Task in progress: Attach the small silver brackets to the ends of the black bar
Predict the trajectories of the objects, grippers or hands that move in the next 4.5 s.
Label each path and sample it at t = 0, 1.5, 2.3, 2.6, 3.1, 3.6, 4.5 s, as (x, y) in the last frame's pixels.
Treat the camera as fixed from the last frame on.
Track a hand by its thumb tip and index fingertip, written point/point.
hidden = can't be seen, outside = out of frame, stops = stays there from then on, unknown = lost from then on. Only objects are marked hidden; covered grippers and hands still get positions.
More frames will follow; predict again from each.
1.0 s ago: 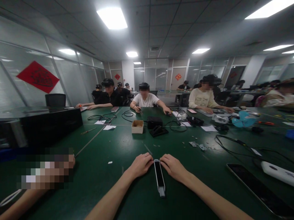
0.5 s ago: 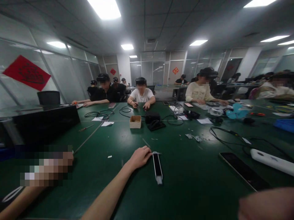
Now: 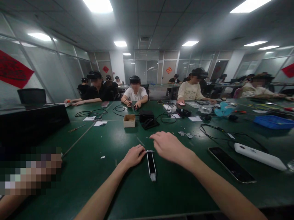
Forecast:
small silver bracket: (181, 133) hidden (168, 156) (168, 153) (168, 153) (168, 153) (172, 141)
small silver bracket: (189, 136) hidden (171, 152) (169, 150) (172, 142) (173, 144) (174, 144)
bunch of small screws and nuts: (195, 136) hidden (164, 145) stops
right hand: (153, 143)/(151, 138) (161, 151)/(160, 144) (167, 145)/(166, 145) (167, 156)/(168, 152) (171, 142)/(170, 143) (173, 141)/(172, 140) (174, 139)/(175, 139)

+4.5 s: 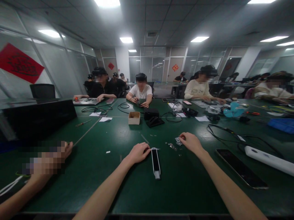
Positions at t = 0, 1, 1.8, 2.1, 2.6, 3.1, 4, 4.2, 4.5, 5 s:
right hand: (180, 138)/(181, 138) (182, 150)/(181, 148) (180, 149)/(180, 147) (180, 148)/(180, 146) (164, 146)/(160, 145) (161, 147)/(159, 149) (162, 151)/(158, 148) (161, 151)/(158, 147) (159, 152)/(156, 149) (179, 141)/(177, 142)

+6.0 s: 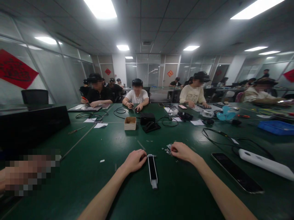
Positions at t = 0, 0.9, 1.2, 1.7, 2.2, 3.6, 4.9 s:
right hand: (172, 152)/(172, 154) (154, 157)/(151, 158) (153, 157)/(151, 157) (153, 156)/(152, 156) (157, 156)/(156, 157) (160, 154)/(158, 154) (160, 154)/(160, 155)

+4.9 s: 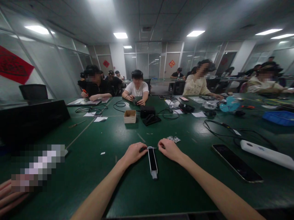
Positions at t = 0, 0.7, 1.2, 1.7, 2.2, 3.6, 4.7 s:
right hand: (160, 146)/(160, 148) (157, 149)/(157, 150) (157, 150)/(157, 150) (157, 150)/(155, 148) (157, 150)/(155, 148) (155, 147)/(157, 153) (155, 145)/(156, 145)

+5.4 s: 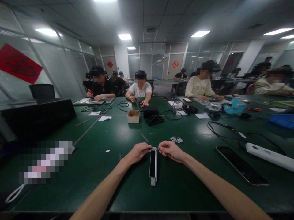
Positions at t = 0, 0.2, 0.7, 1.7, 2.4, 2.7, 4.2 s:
black bar with silver frame: (153, 165) (155, 166) (154, 169) (160, 161) (160, 160) (158, 161) (155, 162)
right hand: (160, 149)/(159, 149) (160, 150)/(160, 151) (162, 153)/(160, 154) (159, 143)/(158, 143) (158, 144)/(157, 145) (158, 149)/(156, 147) (163, 146)/(162, 144)

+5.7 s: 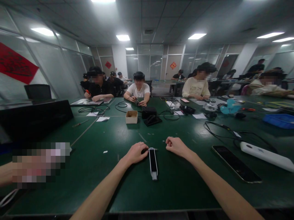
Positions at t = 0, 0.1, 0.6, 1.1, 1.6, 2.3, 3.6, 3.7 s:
right hand: (168, 147)/(166, 146) (163, 148)/(161, 146) (160, 150)/(157, 149) (158, 151)/(155, 150) (157, 151)/(154, 149) (157, 151)/(155, 150) (177, 151)/(176, 152) (177, 151)/(177, 152)

